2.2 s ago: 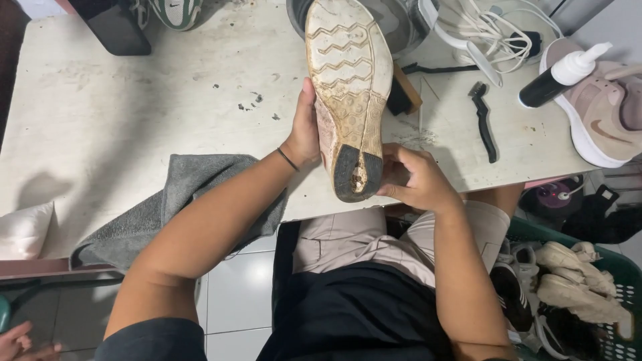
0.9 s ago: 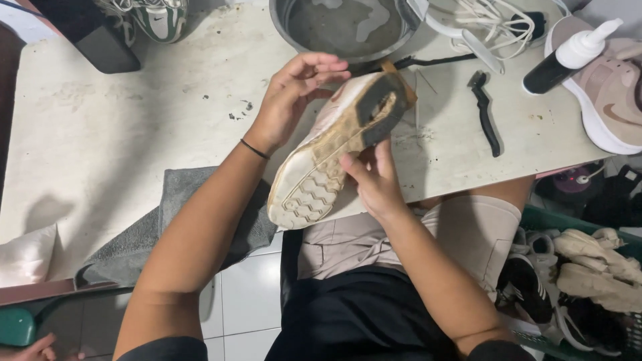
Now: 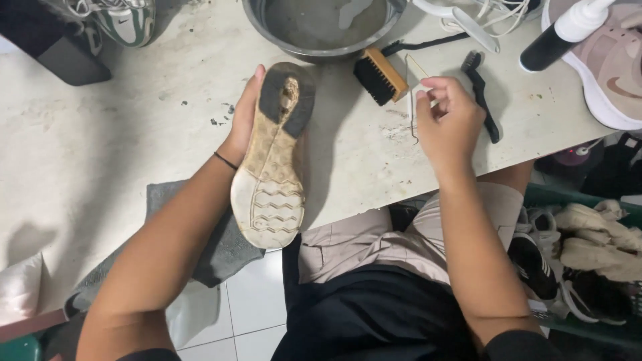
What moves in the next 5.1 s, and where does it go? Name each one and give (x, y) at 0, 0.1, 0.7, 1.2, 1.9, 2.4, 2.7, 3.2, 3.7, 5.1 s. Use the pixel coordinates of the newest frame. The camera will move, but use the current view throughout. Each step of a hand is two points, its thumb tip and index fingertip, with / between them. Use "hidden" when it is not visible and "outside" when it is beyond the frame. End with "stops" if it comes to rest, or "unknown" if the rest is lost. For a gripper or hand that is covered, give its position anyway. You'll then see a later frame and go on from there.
pink sneaker with dirty sole: (273, 155) (283, 154) (294, 171) (291, 172) (298, 175) (281, 202) (282, 200) (282, 200) (284, 198) (287, 196)
white double-ended metal pick: (413, 108) (412, 101) (451, 92) (393, 157) (388, 171) (370, 188) (372, 182) (370, 199) (368, 181) (374, 182)
left hand: (263, 67)/(290, 83) (277, 68)/(319, 84) (301, 88)/(323, 100) (309, 81)/(333, 97) (304, 95)/(326, 96) (308, 129)/(335, 131) (309, 121)/(340, 133) (299, 104)/(339, 133) (311, 109)/(343, 133) (315, 110)/(343, 132)
right hand: (424, 93)/(422, 86) (408, 99)/(419, 99) (446, 98)/(444, 87) (417, 157)/(392, 149) (372, 168)/(372, 165) (356, 181)/(351, 181) (359, 180)/(353, 177) (362, 195)/(352, 194) (363, 180)/(355, 180) (365, 181)/(357, 181)

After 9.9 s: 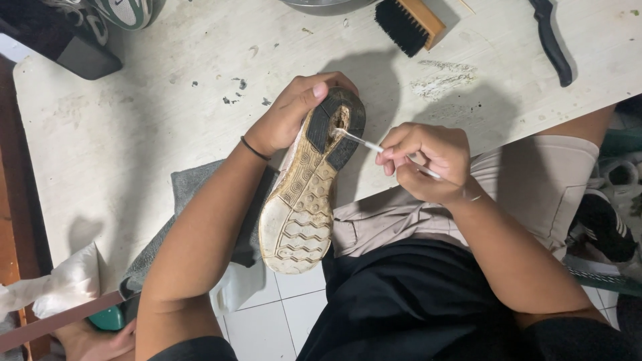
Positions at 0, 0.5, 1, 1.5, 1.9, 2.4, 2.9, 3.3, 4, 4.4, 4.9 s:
white double-ended metal pick: (407, 162) (407, 159) (421, 148) (414, 145) (418, 136) (419, 139) (417, 138) (416, 137) (420, 137) (420, 133) (422, 139)
right hand: (394, 157)/(386, 163) (386, 160)/(372, 160) (400, 150)/(387, 157) (391, 138)/(381, 155) (397, 124)/(389, 149) (399, 127)/(392, 151) (397, 124)/(389, 145) (397, 125)/(389, 145) (402, 124)/(395, 144) (400, 121)/(391, 137) (403, 130)/(393, 144)

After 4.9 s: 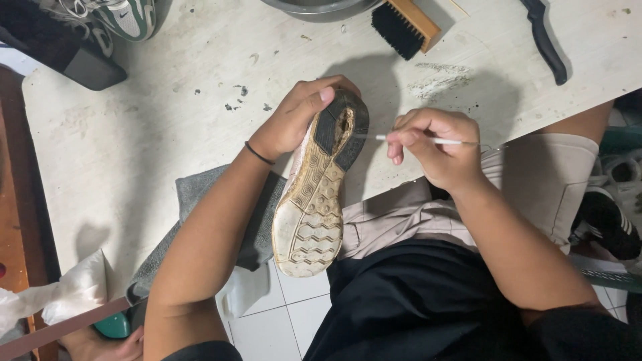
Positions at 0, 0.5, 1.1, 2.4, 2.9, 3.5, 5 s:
pink sneaker with dirty sole: (318, 183) (318, 183) (325, 184) (318, 195) (294, 192) (289, 179) (295, 183)
white double-ended metal pick: (420, 140) (428, 142) (428, 146) (465, 112) (477, 113) (443, 124) (410, 144)
left hand: (332, 85)/(367, 104) (330, 83)/(366, 103) (342, 84)/(370, 105) (377, 98)/(331, 105) (328, 95)/(292, 120) (325, 91)/(332, 118) (344, 106)/(355, 125)
right hand: (402, 132)/(392, 146) (410, 126)/(400, 140) (416, 127)/(401, 144) (480, 78)/(442, 107) (489, 78)/(450, 107) (434, 113)/(419, 117) (389, 138)/(388, 146)

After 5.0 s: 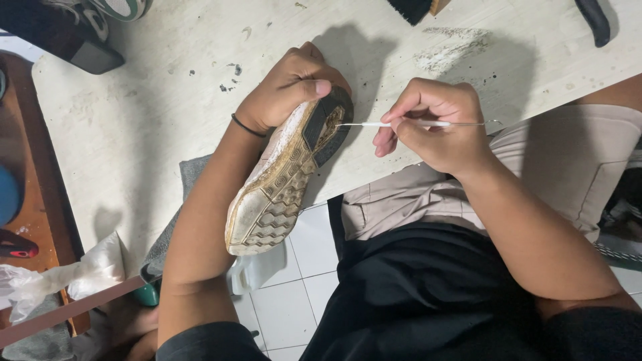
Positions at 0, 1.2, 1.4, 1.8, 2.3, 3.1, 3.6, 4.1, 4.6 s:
white double-ended metal pick: (411, 123) (413, 109) (408, 106) (404, 85) (401, 88) (404, 86) (411, 79) (410, 78) (406, 83)
left hand: (335, 83)/(352, 103) (335, 82)/(347, 105) (335, 83)/(323, 108) (337, 83)/(354, 102) stops
right hand: (388, 117)/(387, 127) (379, 120)/(376, 120) (378, 116)/(373, 117) (373, 96)/(373, 102) (371, 98)/(369, 103) (373, 94)/(373, 101) (383, 85)/(382, 92) (380, 85)/(379, 92) (377, 93)/(374, 100)

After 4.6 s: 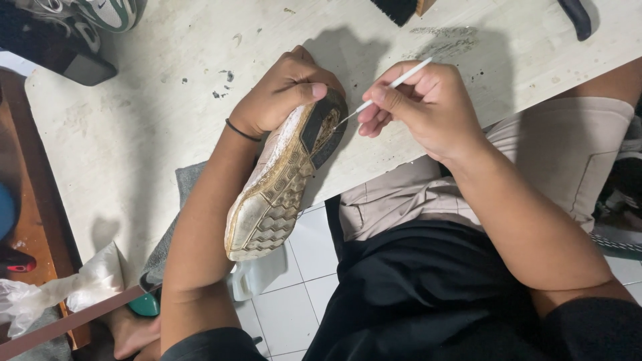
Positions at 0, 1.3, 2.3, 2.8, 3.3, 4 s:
white double-ended metal pick: (395, 83) (384, 84) (367, 110) (383, 91) (391, 87) (377, 109)
left hand: (332, 85)/(348, 106) (323, 82)/(346, 106) stops
right hand: (367, 94)/(365, 100) (358, 92)/(354, 98) (343, 124)/(340, 131) (358, 100)/(352, 104) (364, 95)/(360, 101) (354, 120)/(346, 125)

